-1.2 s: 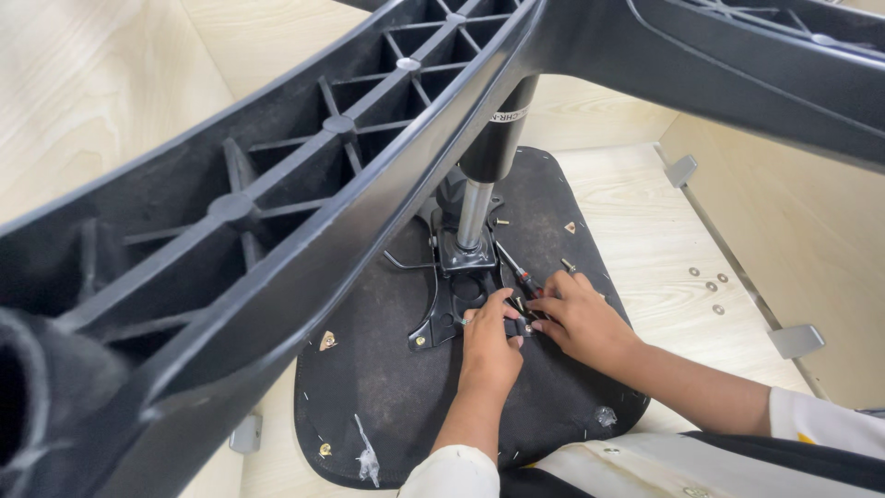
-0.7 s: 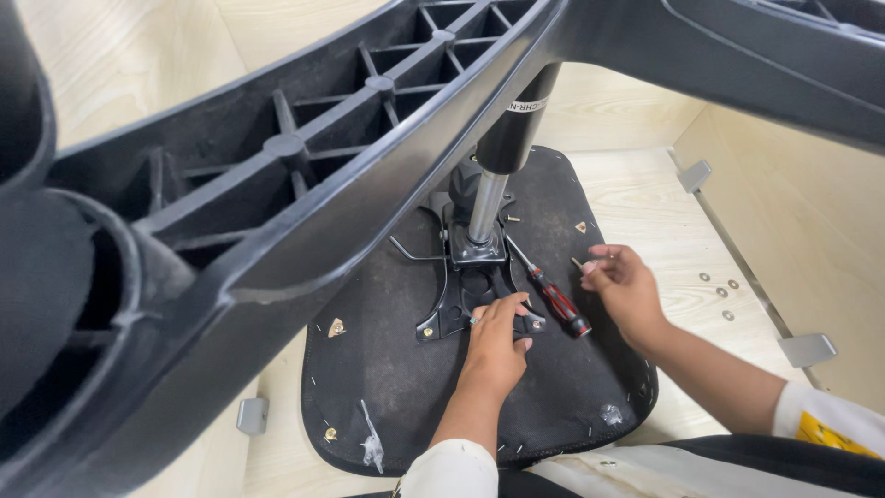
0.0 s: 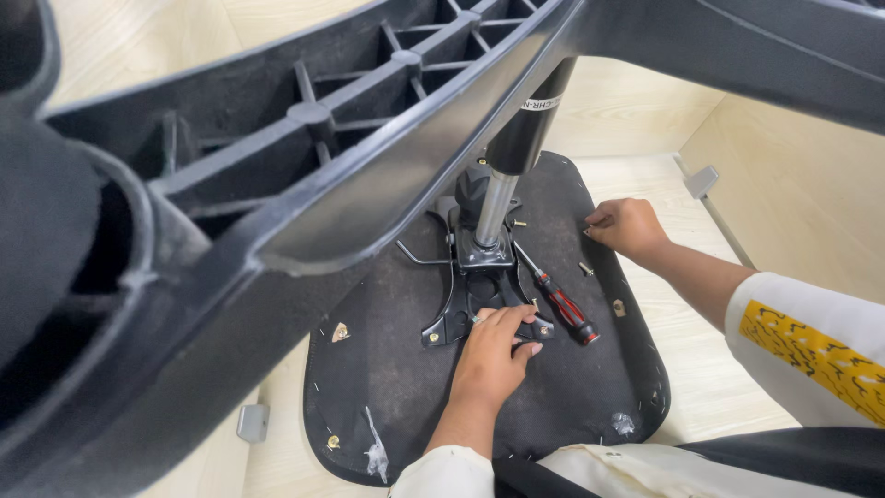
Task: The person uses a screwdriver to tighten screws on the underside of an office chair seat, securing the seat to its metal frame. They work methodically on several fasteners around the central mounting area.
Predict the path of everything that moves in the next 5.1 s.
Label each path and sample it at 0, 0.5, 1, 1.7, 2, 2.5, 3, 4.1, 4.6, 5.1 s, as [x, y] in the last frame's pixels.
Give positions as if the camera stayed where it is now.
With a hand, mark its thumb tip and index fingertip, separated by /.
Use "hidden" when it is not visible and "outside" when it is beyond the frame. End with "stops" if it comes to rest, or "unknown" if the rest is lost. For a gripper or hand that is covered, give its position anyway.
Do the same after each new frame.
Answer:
right hand: [594, 234]/[593, 224] [594, 229]/[594, 221] [589, 231]/[592, 225] [587, 230]/[592, 222] [584, 226]/[594, 223] [576, 217]/[592, 223] [581, 213]/[594, 229] [598, 230]/[591, 223] [597, 219]/[592, 214] [593, 223]/[589, 218]

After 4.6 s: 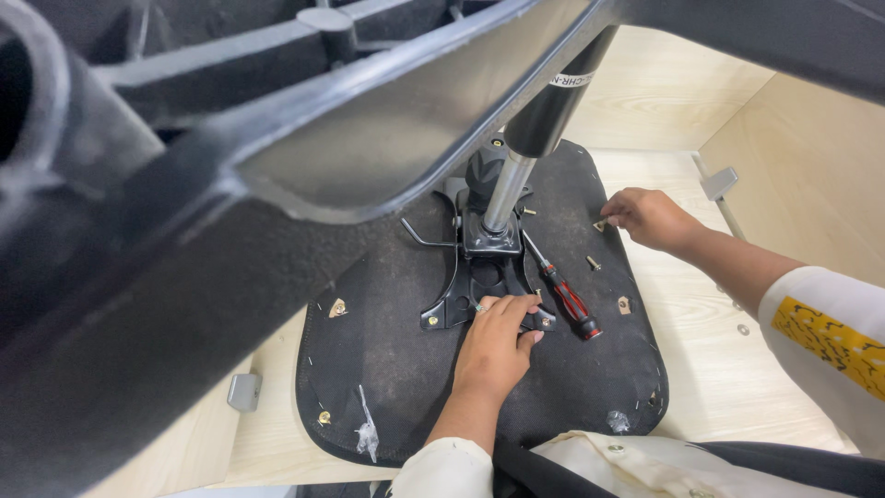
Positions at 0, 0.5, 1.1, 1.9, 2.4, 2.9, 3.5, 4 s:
right hand: [612, 220]/[607, 214] [608, 223]/[604, 217] [603, 229]/[609, 222] [606, 231]/[605, 213] [598, 234]/[617, 224] [597, 238]/[613, 226] [601, 228]/[597, 217] [598, 225]/[603, 216]

